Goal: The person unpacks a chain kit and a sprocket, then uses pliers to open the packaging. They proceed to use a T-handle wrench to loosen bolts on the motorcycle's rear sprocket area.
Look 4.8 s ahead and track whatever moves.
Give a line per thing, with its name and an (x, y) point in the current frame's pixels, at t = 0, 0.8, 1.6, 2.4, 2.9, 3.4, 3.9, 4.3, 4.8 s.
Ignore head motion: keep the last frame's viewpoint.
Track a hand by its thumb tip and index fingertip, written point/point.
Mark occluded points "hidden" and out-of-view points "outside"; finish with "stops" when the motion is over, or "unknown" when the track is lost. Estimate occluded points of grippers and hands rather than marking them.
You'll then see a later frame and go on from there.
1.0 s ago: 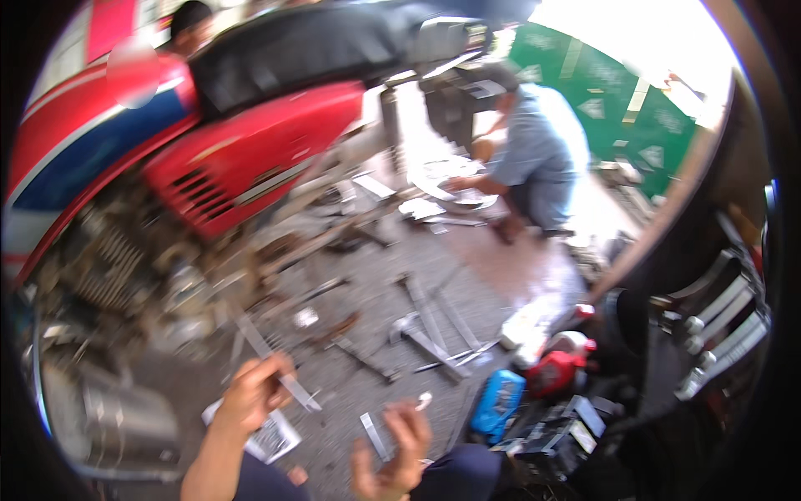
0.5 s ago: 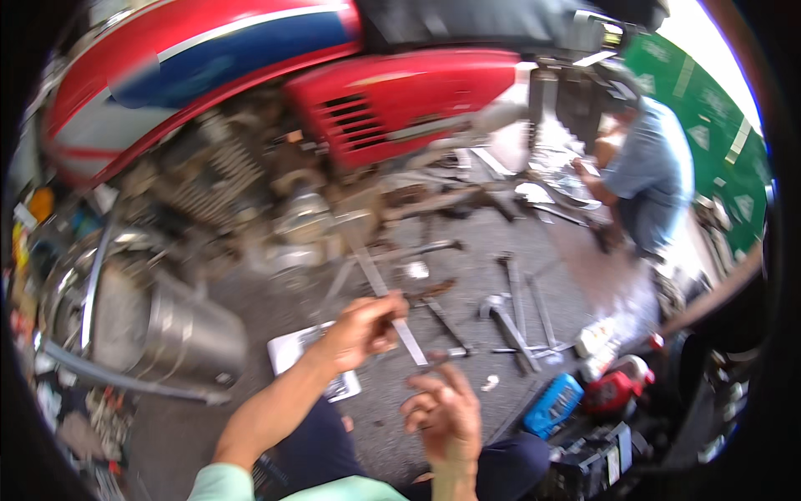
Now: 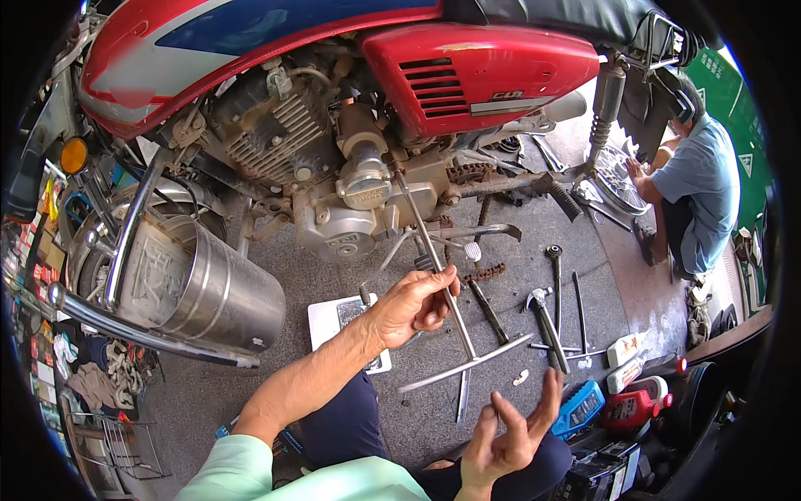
T-handle socket wrench: (444, 286) (445, 283) (429, 328) (416, 375) (407, 374) (397, 406) (543, 298) (475, 229) (485, 218)
left hand: (448, 265)/(453, 297) (446, 261)/(450, 294) (457, 326)/(445, 348) (430, 392)/(424, 406) (418, 399)/(414, 410) (441, 402)/(430, 417) (445, 289)/(445, 290) (391, 217)/(400, 227) (398, 224)/(398, 234)
right hand: (492, 408)/(495, 395) (454, 416)/(461, 385) (402, 177)/(413, 176) (423, 184)/(429, 196) (431, 316)/(432, 327) (433, 376)/(439, 375) (561, 363)/(551, 370) (511, 232)/(507, 241) (492, 258)/(483, 264)

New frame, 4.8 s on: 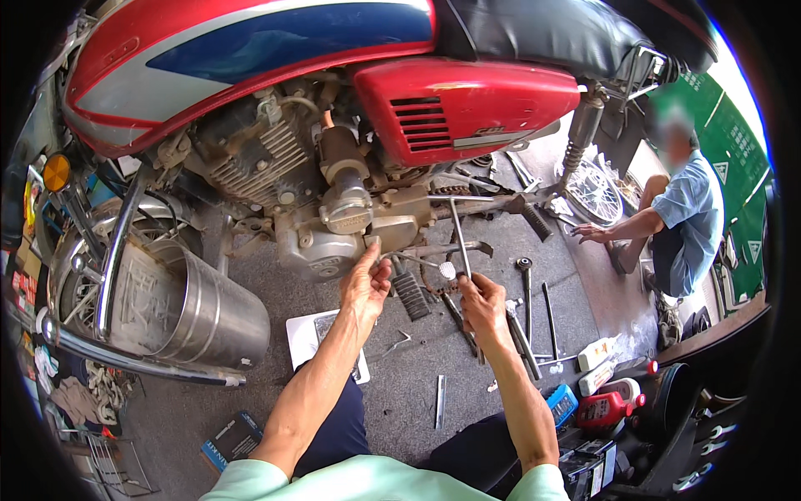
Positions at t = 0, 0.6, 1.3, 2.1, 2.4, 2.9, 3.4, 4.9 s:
T-handle socket wrench: (462, 248) (553, 313) (546, 416) (436, 425) (447, 421) (437, 415) stops
metal sprocket cover: (398, 220) (492, 272) (492, 391) (510, 383) stops
larger T-handle socket wrench: hidden hidden (501, 423) (501, 423) (507, 419) (516, 413) (543, 362) (416, 284)
left hand: (375, 246)/(375, 254) (465, 317)/(464, 321) (474, 394)/(469, 403) (441, 378)/(434, 374) (438, 398)/(432, 394) (445, 403)/(441, 387) (406, 366)/(393, 352) (409, 392)/(423, 385)
right hand: (466, 279)/(457, 283) (554, 360)/(542, 357) (523, 443)/(520, 441) (436, 438)/(438, 439) (467, 425)/(467, 429) (498, 434)/(504, 438) (540, 406)/(545, 388) (436, 333)/(435, 309)

